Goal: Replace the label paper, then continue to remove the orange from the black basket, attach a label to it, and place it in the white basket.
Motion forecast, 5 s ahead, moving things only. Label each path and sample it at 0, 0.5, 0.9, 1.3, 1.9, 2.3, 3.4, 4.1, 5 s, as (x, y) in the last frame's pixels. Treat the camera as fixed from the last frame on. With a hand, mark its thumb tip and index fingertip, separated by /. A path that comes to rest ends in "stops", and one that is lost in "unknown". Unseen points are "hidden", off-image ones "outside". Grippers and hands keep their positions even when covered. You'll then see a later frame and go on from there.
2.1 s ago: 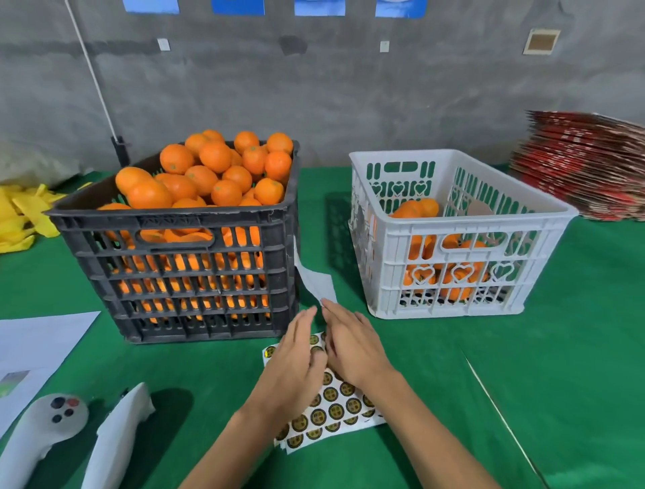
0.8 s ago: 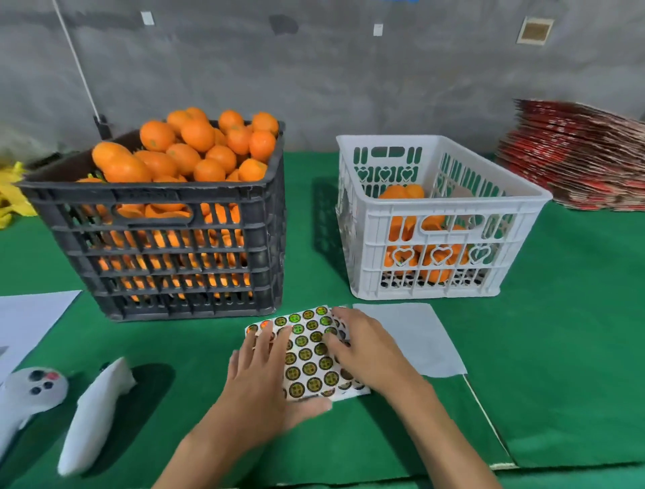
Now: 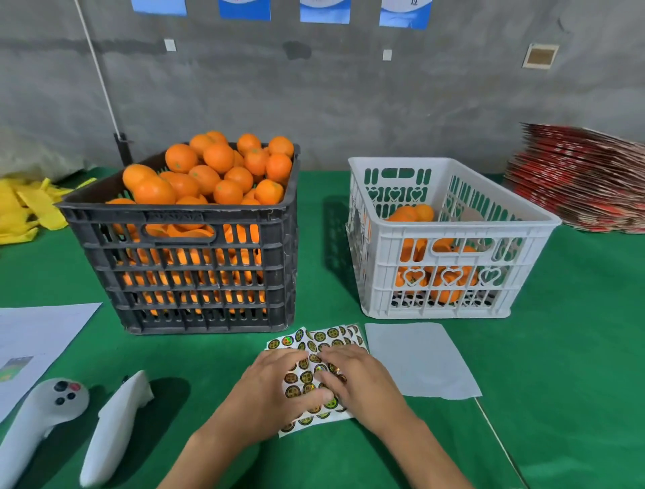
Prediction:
sheet of round stickers: (307, 378) (323, 369) (328, 360) (321, 273) (335, 268) (333, 277) (333, 272) (326, 276) (325, 282)
round gold sticker: hidden hidden hidden hidden hidden hidden hidden (320, 234) (329, 253)
left hand: (328, 398)/(310, 346) (335, 367)/(321, 336) (328, 332)/(324, 324) (331, 297)/(328, 275) (335, 268)/(333, 248) (326, 264)/(333, 258) (325, 275)/(328, 252) (317, 220)/(322, 225) (313, 250)/(319, 235)
right hand: (317, 371)/(316, 350) (347, 348)/(354, 337) (339, 325)/(355, 313) (337, 259)/(330, 283) (343, 252)/(334, 263) (340, 257)/(328, 267) (337, 256)/(335, 244) (345, 254)/(335, 242) (354, 254)/(330, 252)

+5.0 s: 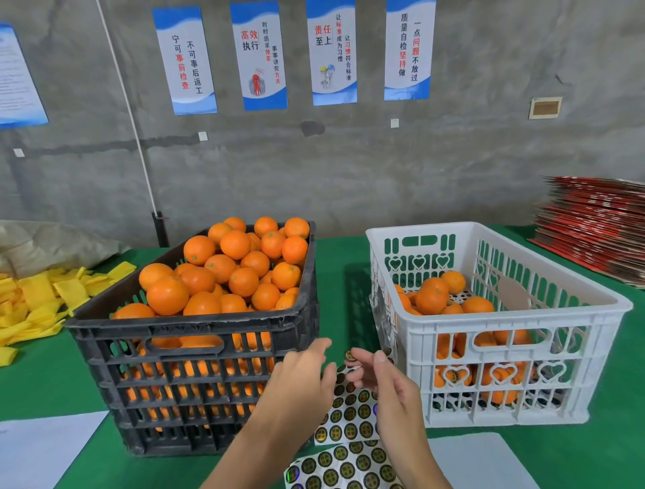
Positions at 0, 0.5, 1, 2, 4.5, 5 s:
orange: (167, 295) (167, 295) (164, 295) (287, 246) (436, 310) (436, 310)
round gold sticker: (351, 356) (344, 350) (346, 355) (309, 259) hidden (433, 302)
left hand: (331, 355)/(337, 334) (267, 296)/(256, 284) (222, 303)/(216, 278) (296, 265)/(297, 223) unknown
right hand: (379, 358)/(351, 353) (370, 361)/(357, 336) (367, 364)/(357, 341) (312, 246)/(326, 215) (334, 400)/(333, 389) (347, 462)/(343, 434)

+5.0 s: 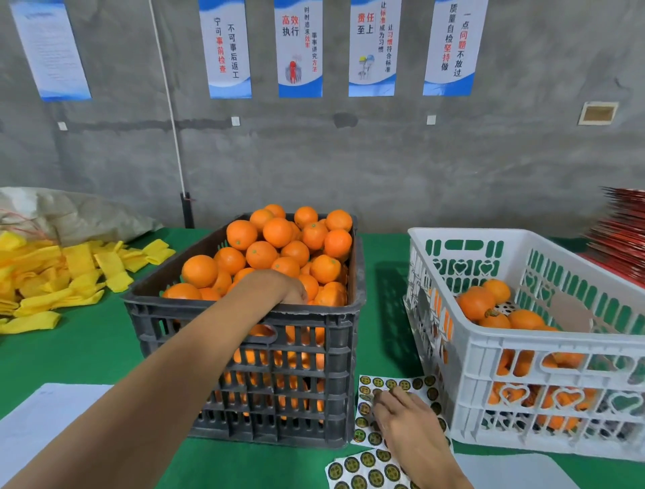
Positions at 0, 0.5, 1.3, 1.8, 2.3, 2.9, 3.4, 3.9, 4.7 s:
orange: hidden hidden (342, 239) (357, 246) (496, 320) stops
round gold sticker: hidden (400, 347) (358, 239) (368, 239) (496, 315) stops
right hand: (384, 468)/(381, 438) (398, 356)/(403, 355) (366, 234)/(363, 249) (372, 237)/(361, 250) (443, 273)/(423, 269) (355, 410)/(372, 413) (357, 420)/(368, 407) (368, 428)/(369, 409) (371, 415)/(372, 406)

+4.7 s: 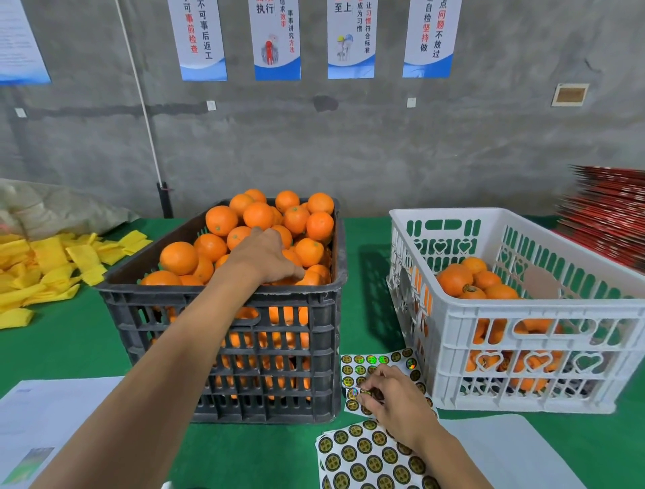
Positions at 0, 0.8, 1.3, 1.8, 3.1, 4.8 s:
orange: hidden hidden hidden hidden (315, 231) (505, 270)
round gold sticker: hidden hidden hidden hidden (332, 232) (517, 267)
left hand: (305, 274)/(280, 250) (305, 273)/(283, 253) (305, 274)/(282, 256) (306, 274)/(283, 256) (332, 243)/(322, 207) unknown
right hand: (357, 390)/(357, 382) (357, 374)/(387, 383) (351, 395)/(345, 382) (356, 420)/(358, 415) (333, 229)/(353, 222) (342, 408)/(349, 377)

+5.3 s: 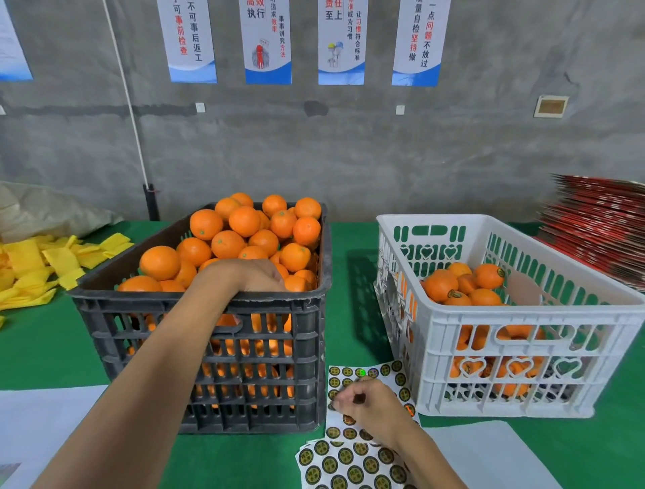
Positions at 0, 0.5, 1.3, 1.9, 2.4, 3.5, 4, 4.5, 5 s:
right hand: (328, 405)/(332, 407) (326, 408)/(326, 396) (328, 415)/(326, 401) (341, 410)/(339, 393) (341, 408)/(342, 381) (346, 388)/(356, 386) (342, 391)/(358, 391) (343, 389)/(364, 400) (346, 392)/(349, 394)

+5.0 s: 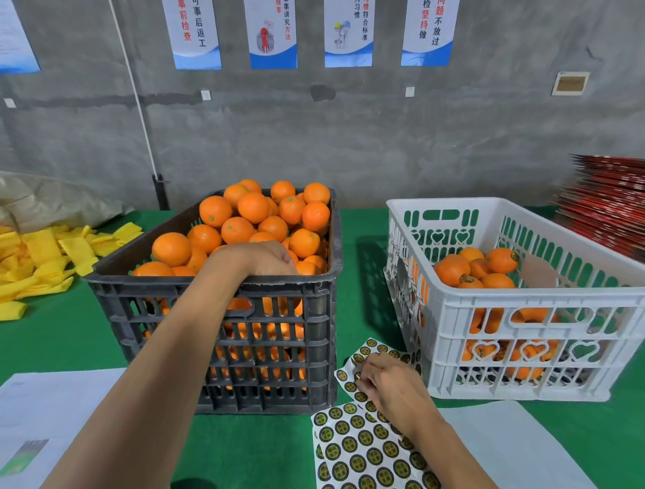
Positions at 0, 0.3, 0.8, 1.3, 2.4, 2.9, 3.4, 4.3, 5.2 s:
left hand: (301, 283)/(295, 283) (301, 283)/(296, 283) (301, 282)/(296, 282) (302, 283)/(295, 284) (302, 283)/(297, 284) (301, 283)/(295, 283) (305, 282)/(297, 283) (303, 281)/(297, 281) (298, 185)/(306, 206)
right hand: (357, 375)/(360, 377) (355, 379)/(356, 355) (358, 378)/(357, 374) (353, 395)/(355, 366) (361, 381)/(362, 380) (356, 381)/(351, 373) (360, 377)/(368, 384) (346, 387)/(366, 392) (317, 201)/(318, 221)

